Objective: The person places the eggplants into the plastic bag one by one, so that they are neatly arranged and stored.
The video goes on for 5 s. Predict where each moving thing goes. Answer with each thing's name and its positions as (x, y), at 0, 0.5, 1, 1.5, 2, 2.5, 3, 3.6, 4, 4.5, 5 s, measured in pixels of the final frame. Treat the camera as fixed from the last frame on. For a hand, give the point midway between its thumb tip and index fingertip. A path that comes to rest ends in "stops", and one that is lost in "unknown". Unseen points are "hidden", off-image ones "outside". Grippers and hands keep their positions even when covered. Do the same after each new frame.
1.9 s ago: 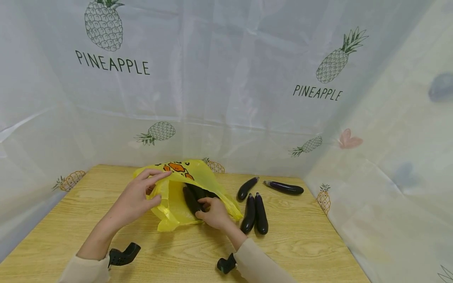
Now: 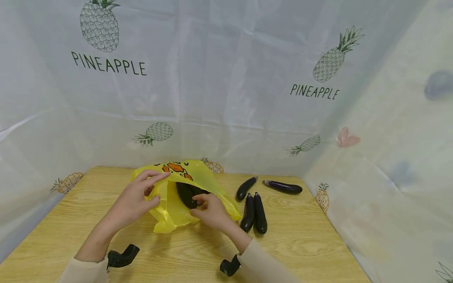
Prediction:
dark purple eggplant: (260, 214) (260, 214) (260, 213) (259, 213) (260, 212) (263, 210) (266, 210) (261, 207) (247, 205) (231, 210) (215, 212)
right hand: (191, 208) (225, 199) (256, 205) (260, 215) (263, 219) (270, 221) (274, 221) (269, 217) (257, 216) (241, 221) (225, 222)

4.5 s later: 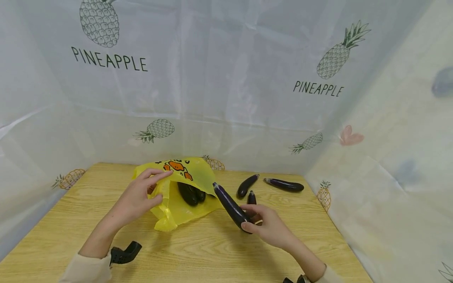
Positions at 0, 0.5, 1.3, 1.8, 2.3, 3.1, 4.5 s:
dark purple eggplant: (232, 208) (216, 210) (198, 204) (192, 201) (186, 200) (182, 204) (177, 196)
right hand: (242, 219) (226, 220) (205, 213) (196, 210) (189, 208) (187, 214) (180, 202)

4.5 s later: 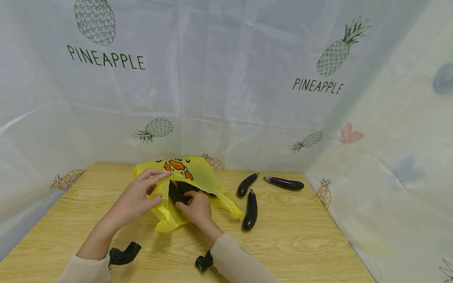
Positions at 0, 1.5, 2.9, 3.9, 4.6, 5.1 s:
dark purple eggplant: (251, 211) (251, 211) (259, 208) (262, 204) (249, 202) (233, 204)
right hand: (179, 202) (238, 200) (262, 215) (268, 212) (254, 208) (238, 211)

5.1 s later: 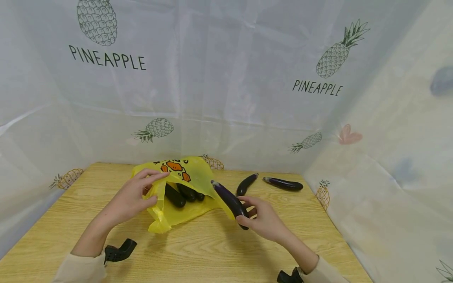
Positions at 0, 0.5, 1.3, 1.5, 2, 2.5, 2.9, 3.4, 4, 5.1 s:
dark purple eggplant: (232, 203) (212, 208) (190, 205) (185, 205) (178, 204) (174, 210) (175, 212) (173, 210) (170, 206) (170, 203)
right hand: (237, 211) (218, 216) (193, 214) (187, 212) (178, 211) (175, 215) (178, 220) (175, 216) (170, 211) (196, 210)

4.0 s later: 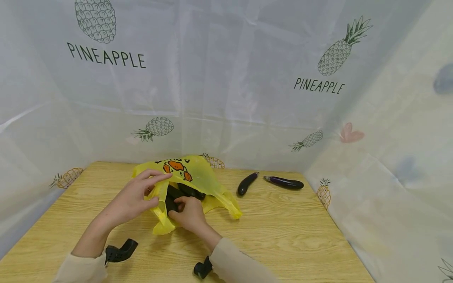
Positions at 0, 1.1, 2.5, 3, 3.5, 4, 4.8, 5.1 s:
dark purple eggplant: (285, 182) (285, 182) (283, 182) (282, 182) (283, 182) (283, 183) (255, 184) (243, 189)
left hand: (163, 188) (164, 188) (163, 188) (163, 188) (163, 187) (159, 187) (154, 186) (153, 186)
right hand: (170, 210) (197, 209) (289, 181) (291, 185) (292, 187) (289, 187) (260, 190) (248, 195)

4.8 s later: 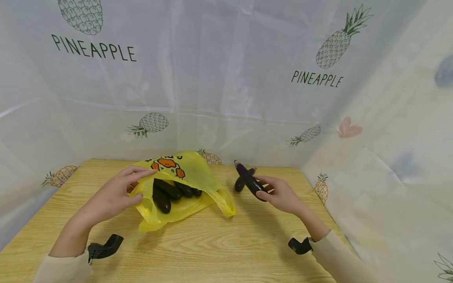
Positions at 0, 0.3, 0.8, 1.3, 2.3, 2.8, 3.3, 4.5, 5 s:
dark purple eggplant: (251, 182) (239, 187) (220, 195) (202, 207) (172, 205) (162, 205) (157, 203) (155, 202) (157, 199)
left hand: (147, 184) (146, 184) (146, 185) (144, 188) (141, 193) (142, 193) (144, 194) (143, 201) (146, 203)
right hand: (257, 187) (244, 192) (228, 201) (209, 213) (175, 212) (160, 211) (157, 212) (156, 208) (155, 203)

